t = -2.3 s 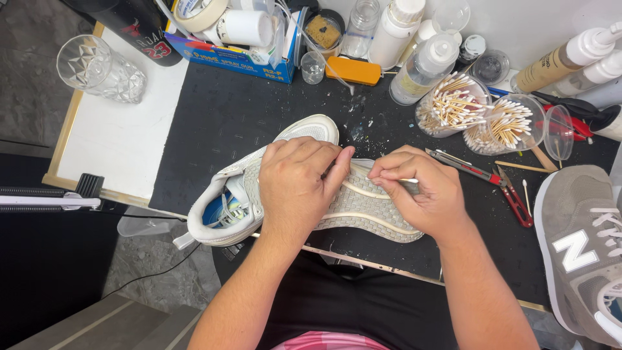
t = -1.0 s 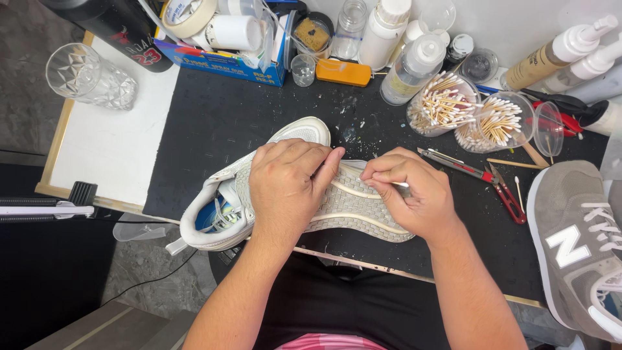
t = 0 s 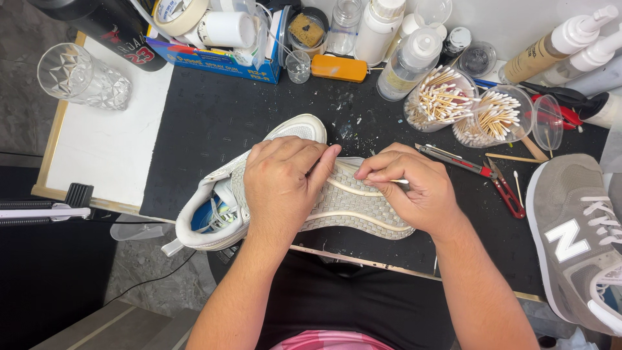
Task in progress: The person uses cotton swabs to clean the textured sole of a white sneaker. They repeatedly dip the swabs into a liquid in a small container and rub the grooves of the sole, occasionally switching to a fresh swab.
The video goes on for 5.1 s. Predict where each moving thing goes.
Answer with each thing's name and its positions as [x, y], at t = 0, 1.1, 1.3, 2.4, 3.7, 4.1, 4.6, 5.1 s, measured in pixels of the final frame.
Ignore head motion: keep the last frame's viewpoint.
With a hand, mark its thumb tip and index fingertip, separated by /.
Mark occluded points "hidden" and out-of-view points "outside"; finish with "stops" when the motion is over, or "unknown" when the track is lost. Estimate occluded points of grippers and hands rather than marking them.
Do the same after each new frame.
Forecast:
white sneaker with grey textured sole: [324, 195] [351, 223] [371, 213] [363, 189] [355, 193] stops
wooden cotton swab: [386, 180] [462, 189] [515, 121] hidden hidden hidden hidden hidden
bunch of cotton swabs: hidden hidden hidden hidden [496, 106] [487, 106] [493, 100] [522, 103]
left hand: [337, 149]/[327, 154] [341, 262]/[341, 182] [357, 252]/[350, 171] [364, 219]/[345, 139] [346, 170]/[343, 151] stops
right hand: [370, 180]/[374, 179] [470, 188]/[482, 181] [498, 116]/[518, 117] [452, 115]/[458, 117] [482, 113]/[498, 100] [475, 113]/[483, 106] [476, 113]/[478, 102] [502, 110]/[510, 100]

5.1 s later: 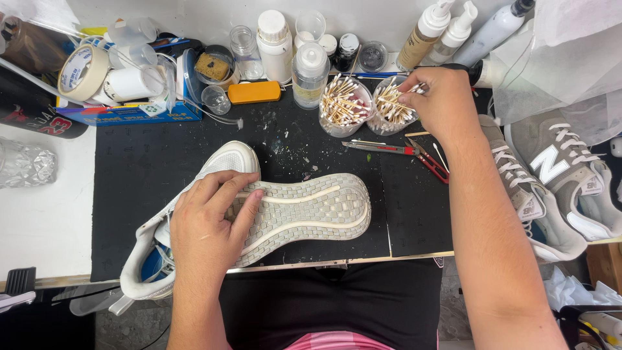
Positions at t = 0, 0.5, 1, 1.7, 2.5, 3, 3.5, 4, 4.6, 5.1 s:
bunch of cotton swabs: [413, 89] [426, 95] [436, 86] [388, 156] [383, 162] [385, 165] [378, 159] [375, 159] [380, 163] [372, 161]
right hand: [399, 100]/[403, 89] [422, 96]/[420, 90] [441, 91]/[445, 83] [393, 161]/[394, 154] [390, 163]/[387, 160] [376, 188]/[392, 154] [379, 162]/[380, 145] [385, 170]/[385, 158] [393, 162]/[385, 154] [393, 151]/[394, 145]

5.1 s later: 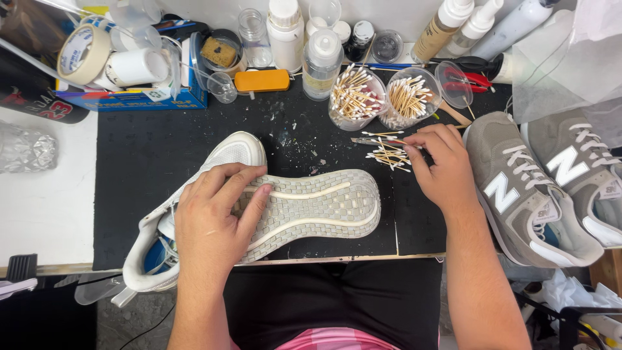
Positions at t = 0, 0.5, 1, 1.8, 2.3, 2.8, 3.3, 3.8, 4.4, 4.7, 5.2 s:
white sneaker with grey textured sole: [285, 210] [278, 211] [277, 213] [276, 213] [267, 217] stops
wooden cotton swab: [412, 145] [361, 71] [347, 45] [344, 70] [321, 172] [309, 180] [302, 183] [297, 183] [296, 180] [302, 181] [302, 186]
right hand: [407, 147]/[409, 140] [368, 75]/[370, 72] [347, 46]/[349, 48] [344, 71]/[353, 76] [315, 179]/[323, 169] [302, 185]/[307, 177] [296, 184]/[299, 180] [288, 185]/[291, 179] [288, 184]/[290, 176] [294, 185]/[298, 179] [292, 188]/[298, 185]

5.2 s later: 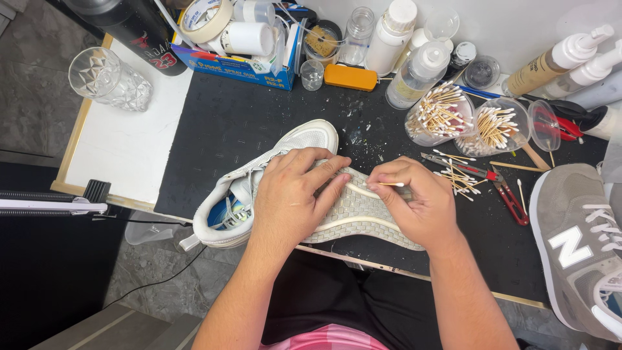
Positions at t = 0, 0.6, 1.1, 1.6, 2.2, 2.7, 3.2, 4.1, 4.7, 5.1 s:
wooden cotton swab: [386, 184] [386, 180] [386, 179] [388, 184] [380, 180] [379, 179] [389, 180] [371, 176] [374, 183] [374, 181]
right hand: [373, 183]/[382, 182] [373, 181]/[380, 178] [373, 180]/[382, 181] [372, 183]/[382, 180] [371, 186]/[371, 178] [372, 184]/[371, 179] [376, 183]/[379, 180] [364, 183]/[363, 176] [369, 183]/[366, 179] [364, 188]/[369, 181]

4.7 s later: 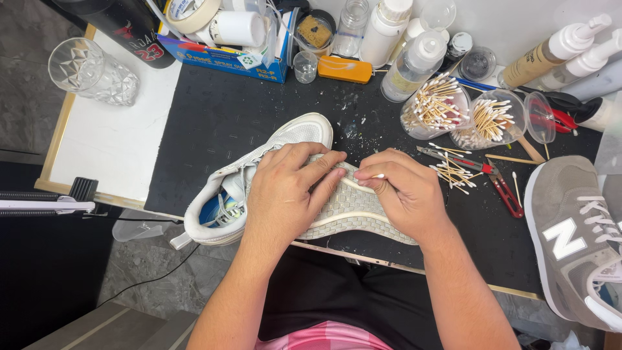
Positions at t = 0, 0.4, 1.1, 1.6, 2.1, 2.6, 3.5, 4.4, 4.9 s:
right hand: [366, 177]/[363, 173] [361, 182]/[366, 175] [363, 177]/[378, 175] [361, 177]/[377, 178] [361, 181]/[374, 180] [362, 178]/[375, 173] [358, 183]/[361, 178] stops

